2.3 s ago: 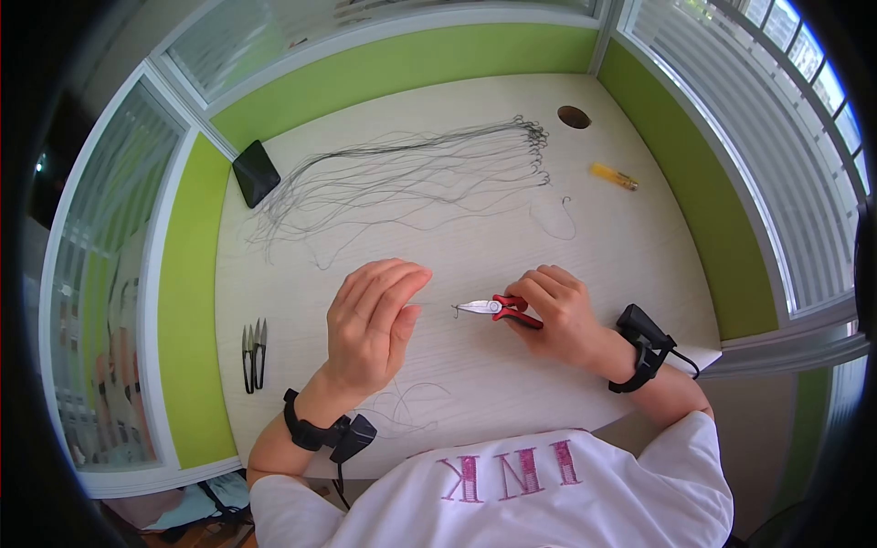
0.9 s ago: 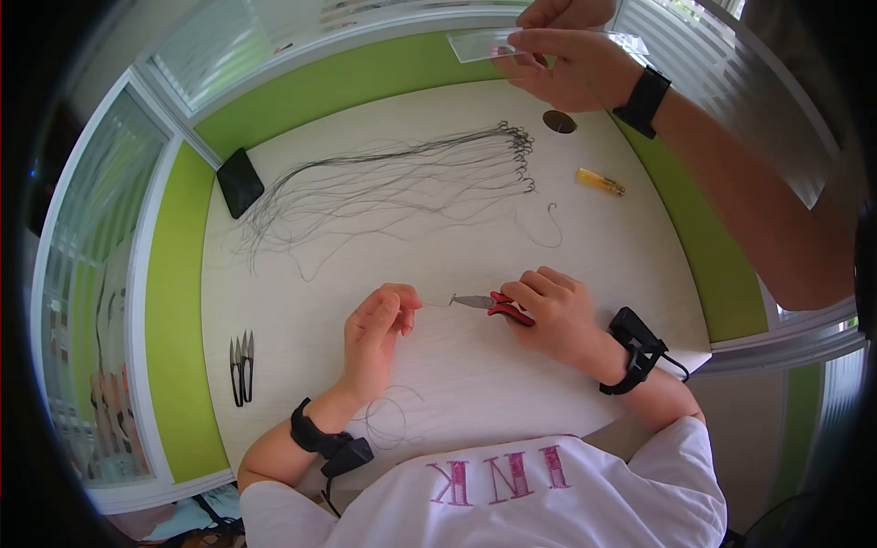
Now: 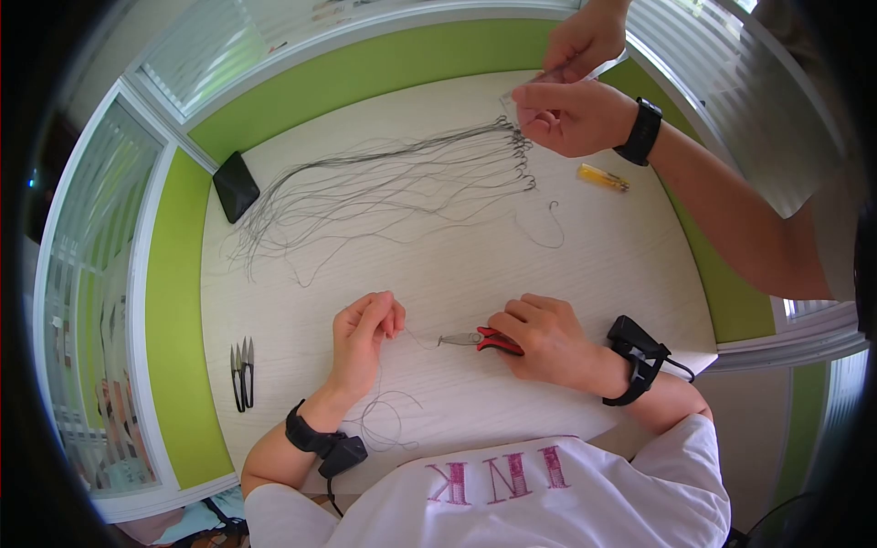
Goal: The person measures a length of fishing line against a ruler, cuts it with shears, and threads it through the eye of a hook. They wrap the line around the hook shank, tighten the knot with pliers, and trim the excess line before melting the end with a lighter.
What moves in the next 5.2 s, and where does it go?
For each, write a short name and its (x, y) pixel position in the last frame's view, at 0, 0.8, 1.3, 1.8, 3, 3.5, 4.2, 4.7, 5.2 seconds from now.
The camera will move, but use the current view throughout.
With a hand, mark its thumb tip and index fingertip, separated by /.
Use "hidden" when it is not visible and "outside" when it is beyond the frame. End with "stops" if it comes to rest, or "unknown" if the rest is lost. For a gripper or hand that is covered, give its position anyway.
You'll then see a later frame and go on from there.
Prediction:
red and black pliers: (486, 338) (488, 339) (488, 338) (489, 338) (493, 326) (494, 325) (494, 325) (516, 289) (510, 292)
fishing hook with tied line: (438, 341) (440, 340) (440, 339) (441, 339) (448, 328) (448, 327) (449, 328) (447, 292) (450, 293)
left hand: (385, 294)/(386, 331) (385, 294)/(386, 331) (386, 295)/(388, 332) (391, 297)/(406, 315) (388, 298)/(393, 328) (389, 299)/(396, 328) (390, 299)/(395, 330) (391, 300)/(406, 322) (409, 311)/(404, 328)

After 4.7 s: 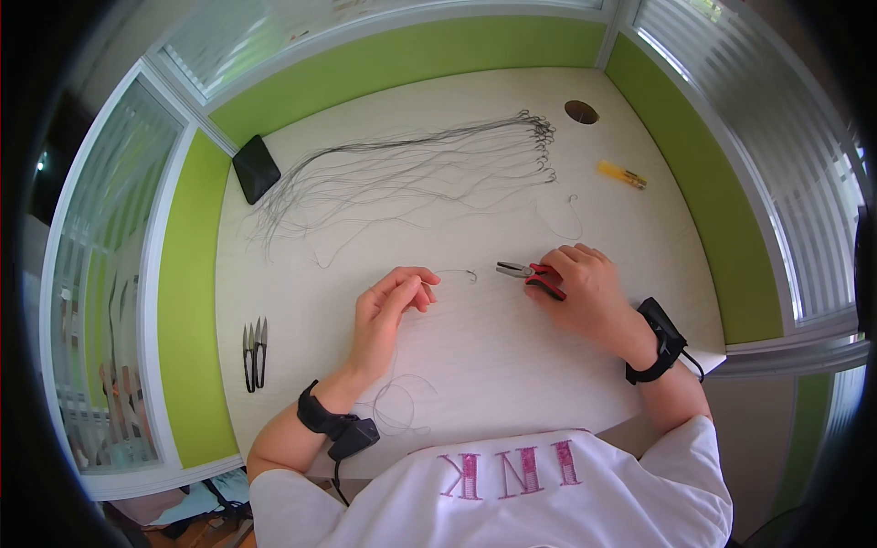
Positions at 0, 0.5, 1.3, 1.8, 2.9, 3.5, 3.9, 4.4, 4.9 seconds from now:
red and black pliers: (534, 275) (529, 278) (682, 200) (527, 265) (532, 272) stops
clear plastic ruler: hidden hidden hidden hidden hidden (529, 86) (529, 86) (518, 76) (514, 60)
fishing hook with tied line: (469, 274) (470, 276) (470, 276) (466, 275) (484, 274) (493, 280) (465, 246) (461, 247) (456, 240)
left hand: (413, 280)/(426, 302) (429, 291)/(423, 309) (418, 283)/(412, 285) (422, 285)/(417, 258) (473, 273)/(473, 266) (479, 283)/(476, 278) (454, 253)/(456, 251) (453, 253)/(455, 253) (446, 247)/(447, 244)
right hand: (535, 291)/(548, 274) (527, 291)/(544, 274) (673, 189)/(670, 189) (528, 282)/(537, 259) (497, 292)/(504, 281) (514, 275)/(517, 267) (536, 85)/(543, 82) (535, 86)/(534, 84) (521, 79)/(520, 74)

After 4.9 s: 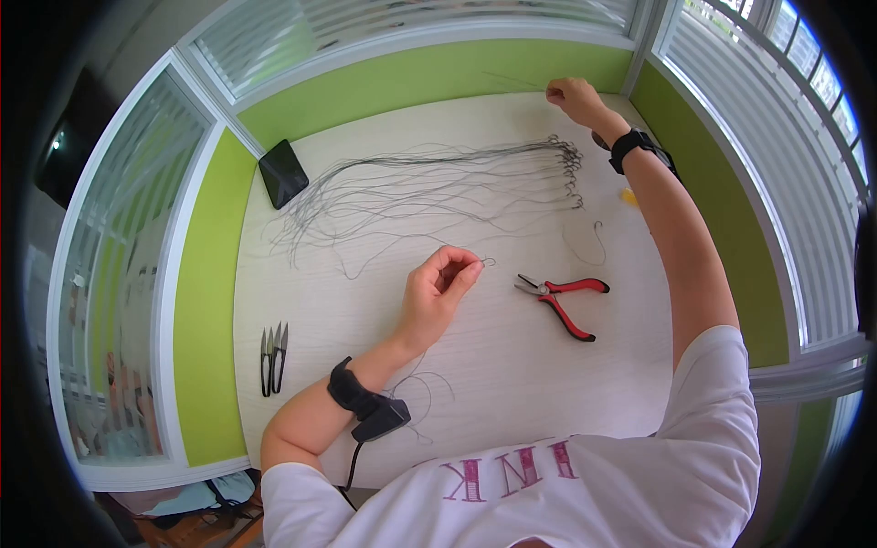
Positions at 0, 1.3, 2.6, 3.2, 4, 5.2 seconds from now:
clear plastic ruler: (548, 88) (584, 279) (551, 322) (582, 318) (630, 289) (622, 293)
fishing hook with tied line: (486, 262) (489, 279) (514, 311) (510, 315) (505, 333) (501, 332)
left hand: (476, 268)/(477, 265) (472, 285)/(471, 281) (504, 314)/(505, 309) (498, 321)/(501, 314) (484, 335)/(482, 330) (484, 336)/(479, 335)
right hand: (550, 104)/(549, 99) (574, 296)/(576, 275) (539, 322)/(527, 300) (561, 313)/(561, 289) (570, 310)/(614, 291) unknown

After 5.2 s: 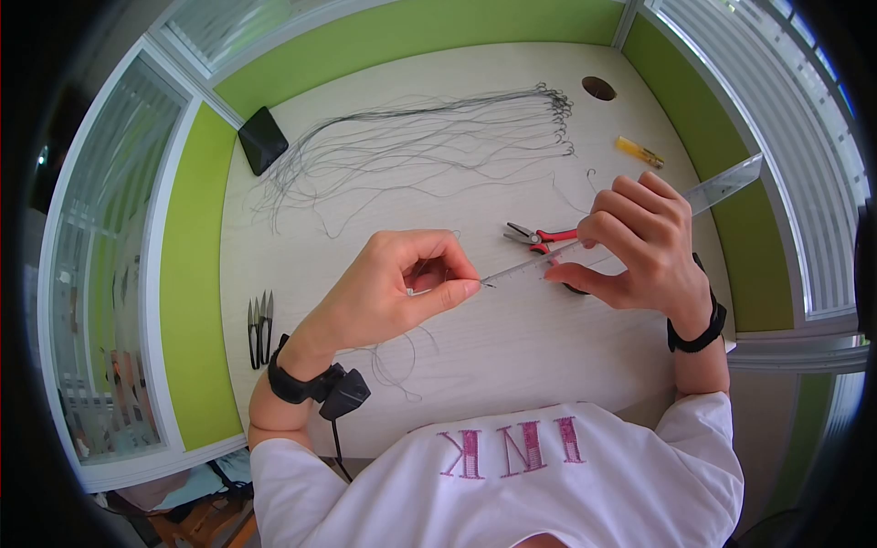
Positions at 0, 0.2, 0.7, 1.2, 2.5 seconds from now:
fishing hook with tied line: (486, 284) (486, 285) (488, 288) (491, 249) (492, 256)
left hand: (468, 289)/(462, 288) (470, 291)/(462, 291) (470, 298)/(466, 294) (471, 264)/(473, 266) (470, 267)/(473, 267)

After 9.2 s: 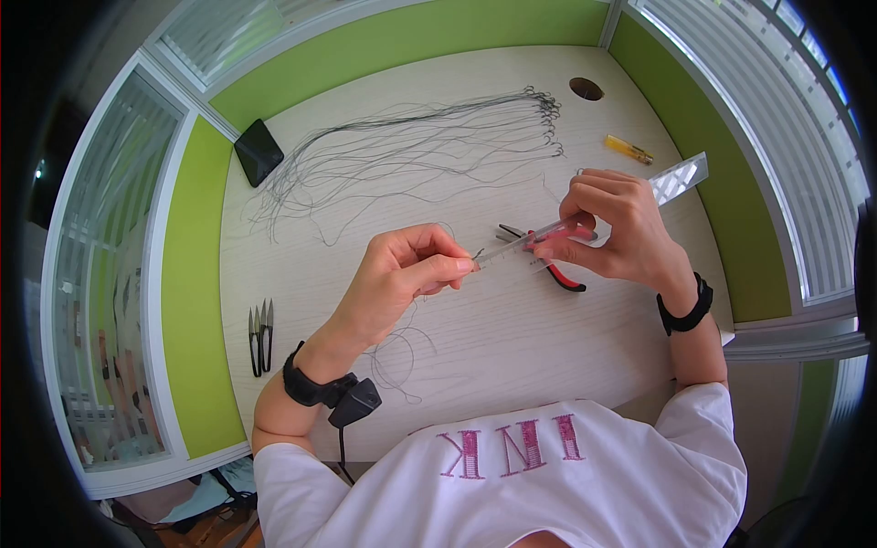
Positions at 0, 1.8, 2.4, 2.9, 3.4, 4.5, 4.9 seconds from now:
clear plastic ruler: hidden (598, 218) (596, 217) (609, 218) (621, 220) (642, 265) (642, 265)
fishing hook with tied line: (478, 253) (477, 254) (478, 253) (478, 252) (467, 235) (480, 229) (485, 239)
left hand: (462, 266)/(462, 267) (463, 265)/(463, 266) (463, 265)/(464, 266) (463, 265)/(463, 266) (456, 244)/(456, 250) (472, 238)/(475, 241) (477, 247)/(481, 244)

